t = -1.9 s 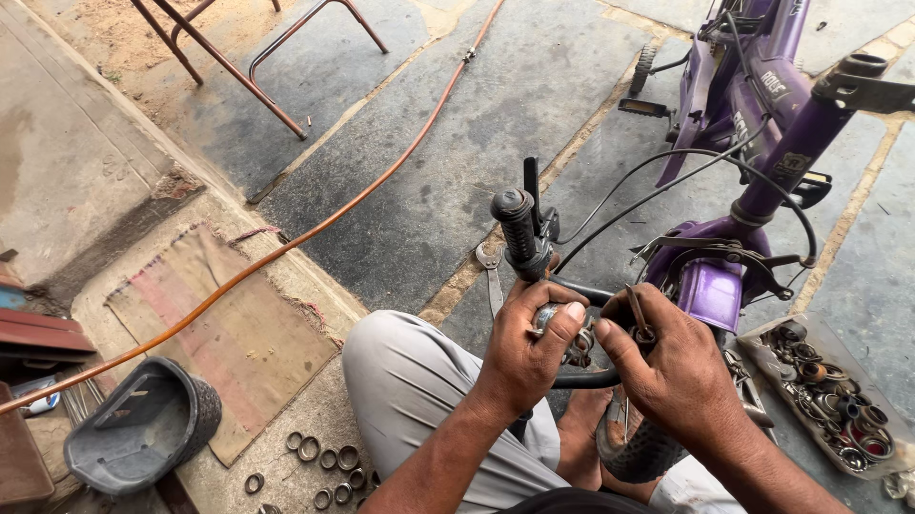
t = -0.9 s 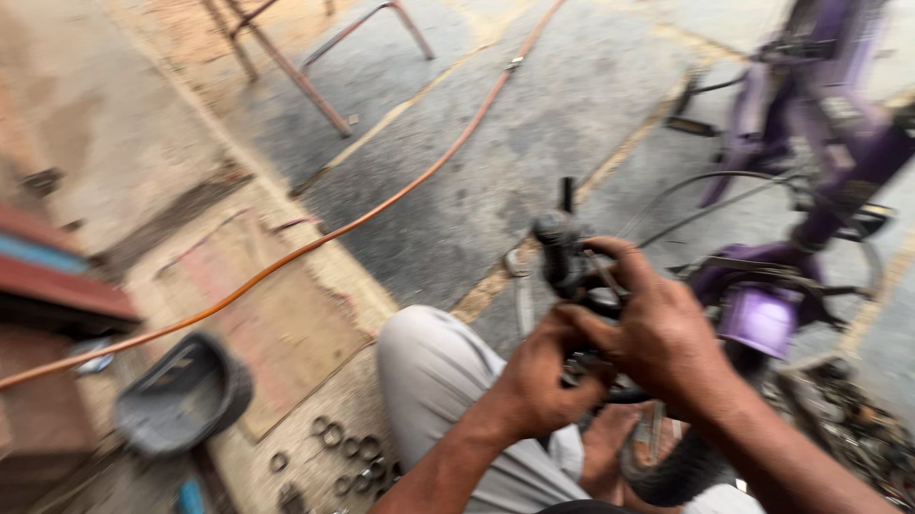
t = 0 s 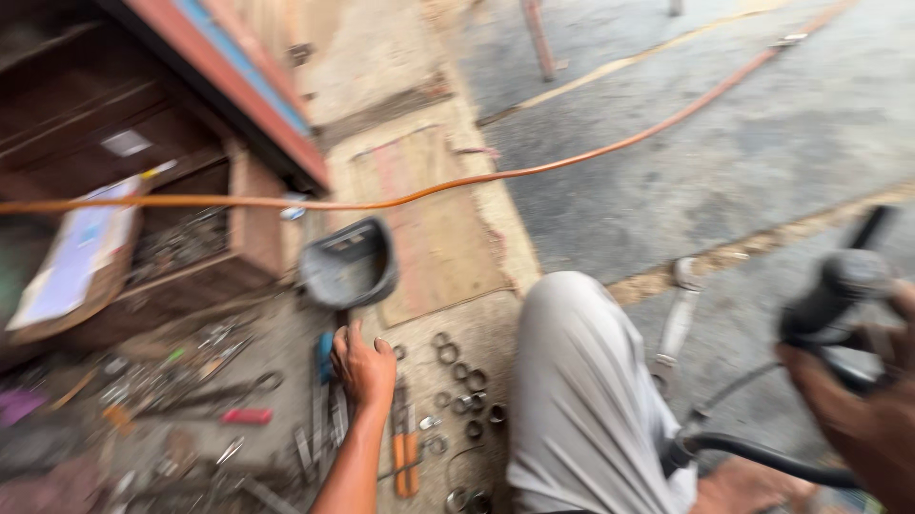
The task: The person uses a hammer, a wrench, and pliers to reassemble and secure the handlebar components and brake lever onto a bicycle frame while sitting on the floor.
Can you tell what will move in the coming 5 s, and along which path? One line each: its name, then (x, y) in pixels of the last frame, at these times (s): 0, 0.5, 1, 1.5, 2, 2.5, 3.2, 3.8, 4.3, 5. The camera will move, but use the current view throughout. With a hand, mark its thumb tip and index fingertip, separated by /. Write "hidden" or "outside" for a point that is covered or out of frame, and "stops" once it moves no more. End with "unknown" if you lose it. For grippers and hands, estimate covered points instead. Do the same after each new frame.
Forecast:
black handlebar with brake levers: (824, 376) (798, 377) (873, 426) (802, 419) (779, 390) (800, 395) (807, 239) (738, 307) (729, 305) (747, 313)
long rusty stem bolt: (793, 351) (747, 352) outside stops
left hand: (387, 338)/(367, 321) (797, 432)/(812, 393) (863, 430)/(867, 390) (802, 437)/(755, 371) (788, 437)/(740, 410) (786, 412)/(811, 399) (831, 282)/(826, 268) (761, 320)/(756, 307) (756, 321)/(749, 310) (789, 342)/(785, 331)

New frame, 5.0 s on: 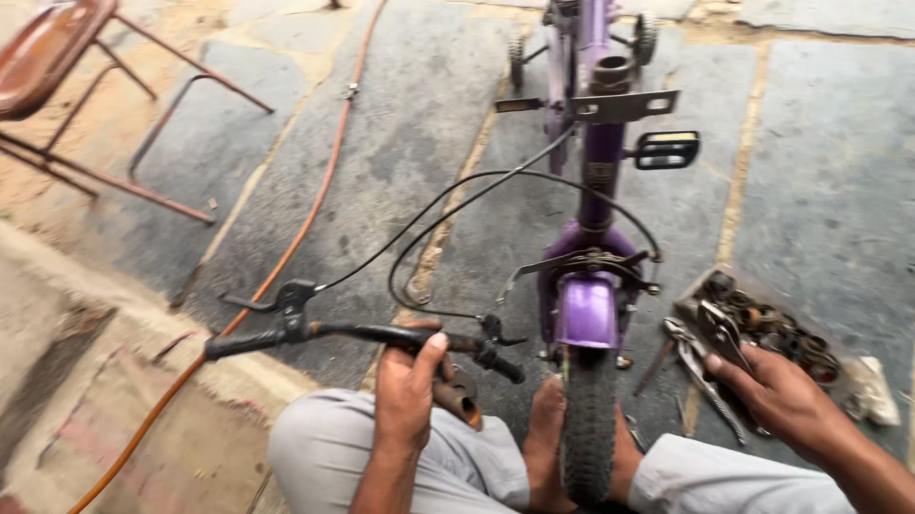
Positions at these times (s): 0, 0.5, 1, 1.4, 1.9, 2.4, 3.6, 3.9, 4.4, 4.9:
black handlebar with brake levers: (407, 338) (390, 345) (385, 346) (398, 338) stops
small steel pliers: (726, 343) (682, 327) (648, 308) (697, 288) (671, 297) (656, 296) (643, 409) stops
left hand: (443, 336)/(443, 323) (420, 347)/(423, 337) (409, 349)/(414, 339) (426, 344)/(430, 339) (430, 339)/(433, 329) (422, 341)/(427, 333) (433, 337)/(436, 329) stops
right hand: (717, 359)/(727, 370) (680, 351)/(670, 330) (636, 328)/(636, 341) (701, 314)/(724, 309) (655, 317)/(670, 322) (635, 318)/(647, 333) (636, 281)/(653, 292) (638, 291)/(660, 291) (634, 295)/(641, 289) (636, 283)/(649, 283)

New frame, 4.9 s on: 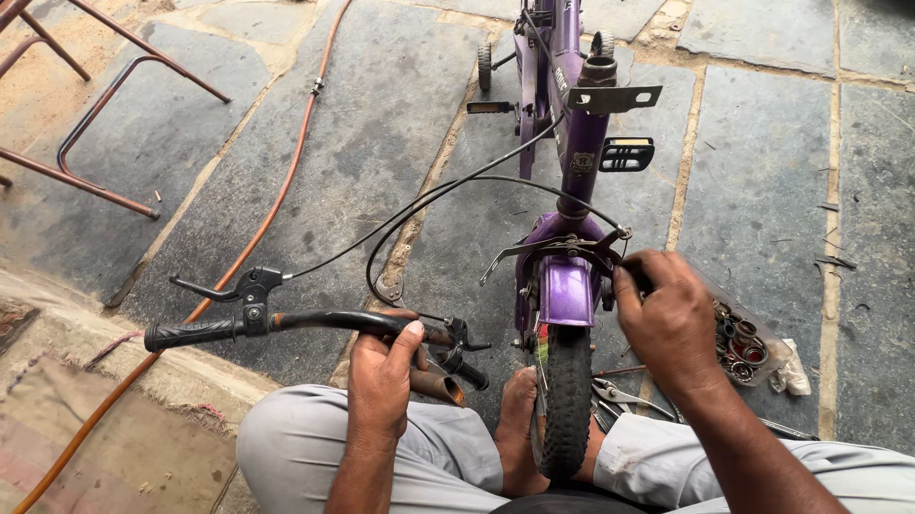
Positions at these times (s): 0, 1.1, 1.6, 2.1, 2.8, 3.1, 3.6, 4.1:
black handlebar with brake levers: (383, 326) (383, 325) (381, 325) (348, 357) (454, 355) (452, 360) (450, 358) (371, 335)
left hand: (417, 327)/(417, 319) (417, 329)/(418, 321) (418, 331)/(418, 320) (389, 357)/(388, 347) (492, 376)/(499, 361) (492, 373)/(488, 352) (494, 367)/(488, 349) (412, 331)/(417, 324)
right hand: (618, 274)/(629, 274) (572, 222)/(580, 206) (703, 244)/(700, 232) (501, 275)/(505, 274) (506, 373)/(513, 351) (522, 378)/(528, 352) (534, 379)/(543, 358) (727, 337)/(739, 331)

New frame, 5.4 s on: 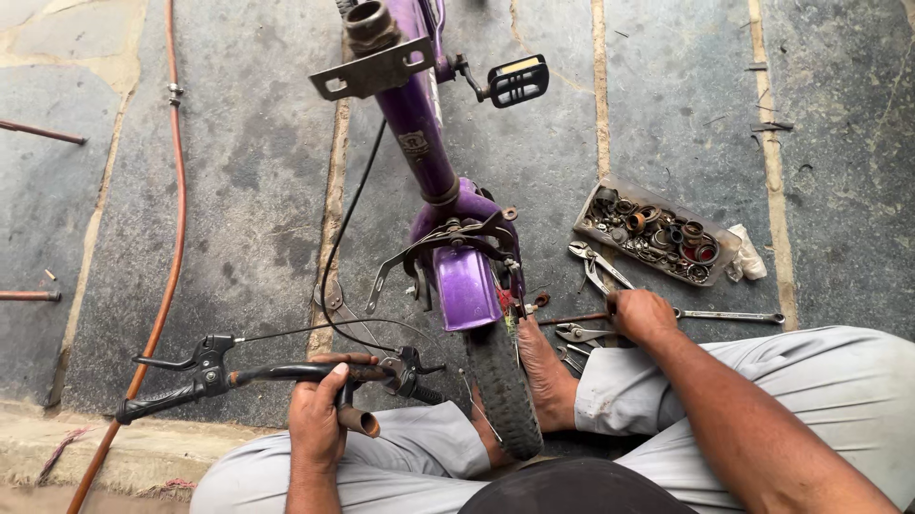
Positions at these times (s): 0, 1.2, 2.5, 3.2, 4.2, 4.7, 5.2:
black handlebar with brake levers: (322, 373) (338, 374) (349, 325) (430, 309) (416, 276) stops
purple child's bicycle: (437, 186) (437, 186) (451, 32) (446, 29) outside hidden hidden
left hand: (340, 367)/(357, 359) (363, 368)/(370, 369) (372, 321)/(382, 322) (419, 305)/(424, 315) (541, 370)/(508, 359) (552, 369)/(541, 348) outside
right hand: (620, 320)/(612, 310) (581, 247)/(590, 230) (481, 158)/(526, 140) (482, 164)/(515, 83) (547, 175)/(567, 120) (510, 275)/(509, 237) (440, 397)/(426, 369)

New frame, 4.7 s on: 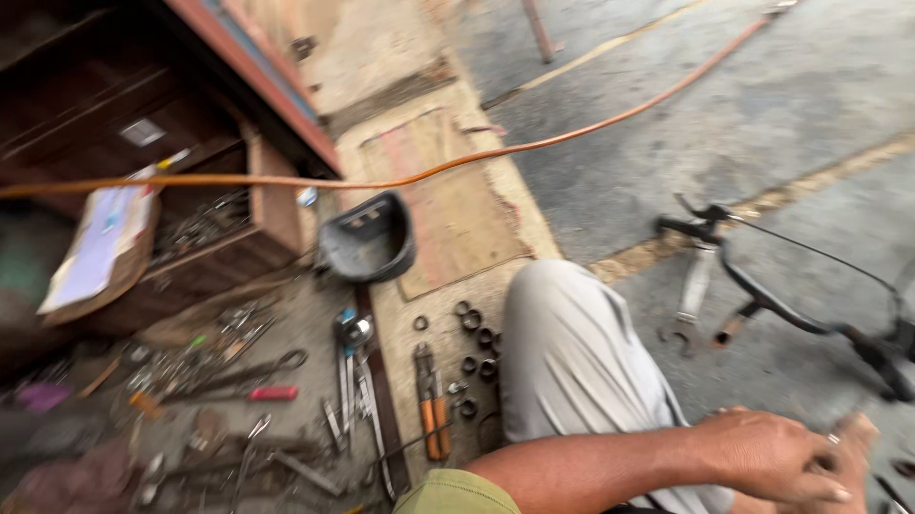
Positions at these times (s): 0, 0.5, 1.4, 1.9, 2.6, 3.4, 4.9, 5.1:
metal-handled hammer: hidden (214, 438) hidden hidden hidden hidden (229, 428) (233, 400)
rectangular steel block: hidden (172, 499) (204, 492) (314, 459) (716, 342) (723, 352) hidden hidden
left hand: (835, 493)/(820, 469) (320, 426)/(299, 419) (244, 492)/(234, 505) unknown
right hand: (825, 398)/(874, 379) (629, 373)/(643, 348) (636, 377)/(647, 362) (885, 386)/(902, 371) (755, 392)/(733, 295) (721, 337)/(741, 354) unknown

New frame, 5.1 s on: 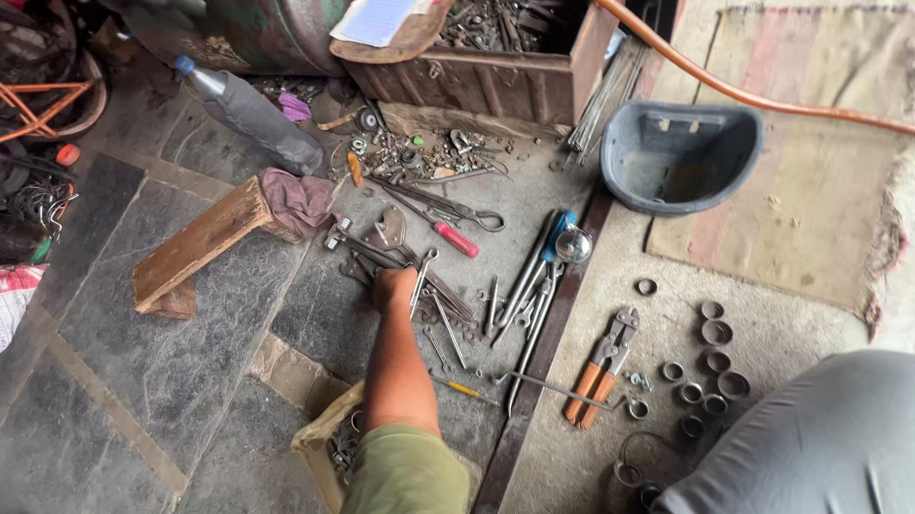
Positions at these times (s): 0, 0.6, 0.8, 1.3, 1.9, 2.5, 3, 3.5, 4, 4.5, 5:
metal-handled hammer: (375, 256) (352, 260) (303, 264) (405, 240) outside outside outside outside outside outside outside
left hand: (404, 271)/(395, 278) (369, 281)/(367, 284) (306, 284)/(305, 280) (399, 230)/(404, 212) outside outside outside outside outside outside outside

